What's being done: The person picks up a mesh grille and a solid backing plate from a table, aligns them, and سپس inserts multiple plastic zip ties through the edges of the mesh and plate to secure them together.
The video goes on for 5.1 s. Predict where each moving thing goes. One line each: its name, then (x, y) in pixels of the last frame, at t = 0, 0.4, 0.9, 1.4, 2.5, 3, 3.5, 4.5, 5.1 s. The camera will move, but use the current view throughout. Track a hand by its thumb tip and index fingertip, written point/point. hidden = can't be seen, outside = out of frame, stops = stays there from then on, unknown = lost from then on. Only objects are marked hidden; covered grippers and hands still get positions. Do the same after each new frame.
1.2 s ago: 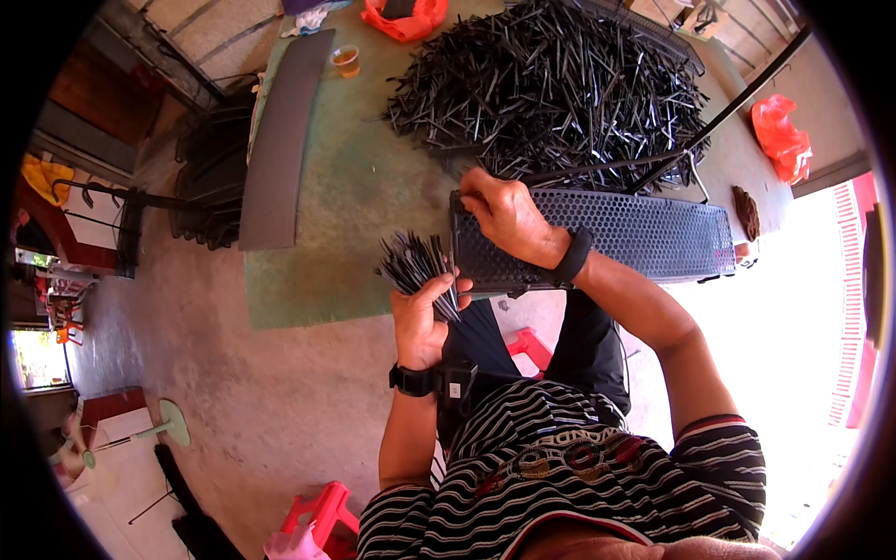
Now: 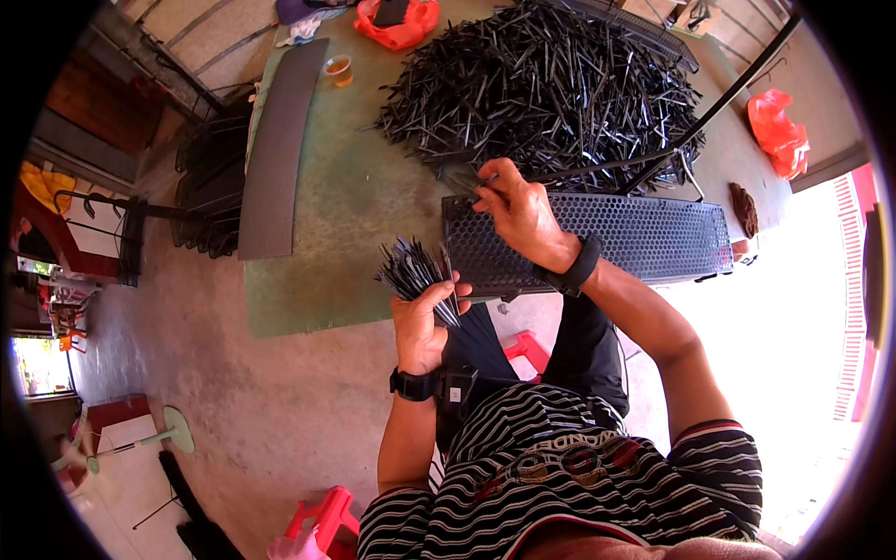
bundle of black zip ties: (423, 276) (422, 274) (434, 270) (430, 272) (432, 269) (441, 264) stops
left hand: (450, 283)/(444, 271) (459, 280)/(449, 266) (465, 276)/(460, 271) (463, 277)/(457, 268) (462, 278)/(456, 269) (473, 277)/(469, 260) (468, 278)/(465, 262) (478, 269)/(468, 258) (475, 265)/(468, 258)
right hand: (487, 193)/(487, 175) (471, 215)/(471, 208) (508, 186)/(511, 177) (490, 186)/(494, 176) (491, 195)/(493, 179) (482, 239)/(481, 236) (512, 189)/(511, 174) (516, 197)/(516, 192) (502, 191)/(507, 187)

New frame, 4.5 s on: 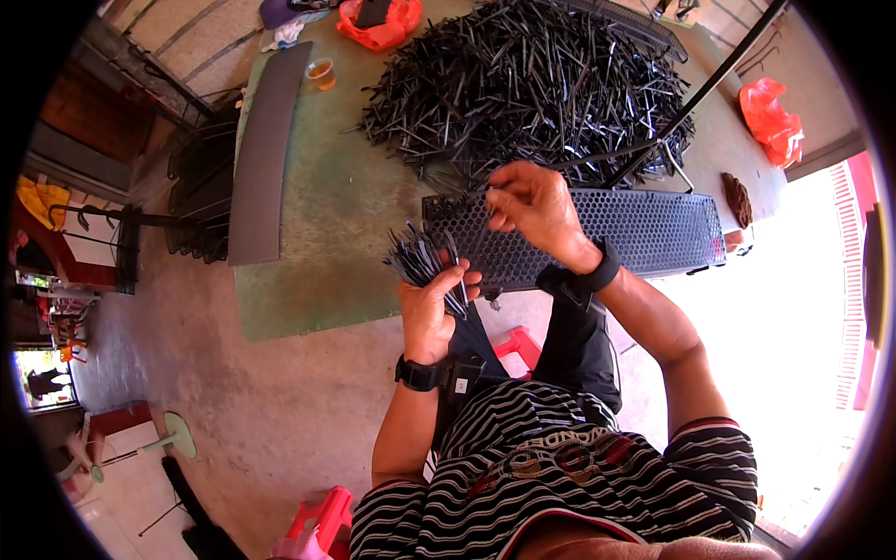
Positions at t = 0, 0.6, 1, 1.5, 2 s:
single black zip tie: hidden (471, 194) (484, 233) hidden hidden
right hand: (493, 195)/(494, 190) (481, 190)/(486, 185) (492, 200)/(487, 198) (501, 182)/(499, 173) (474, 255)/(479, 261)

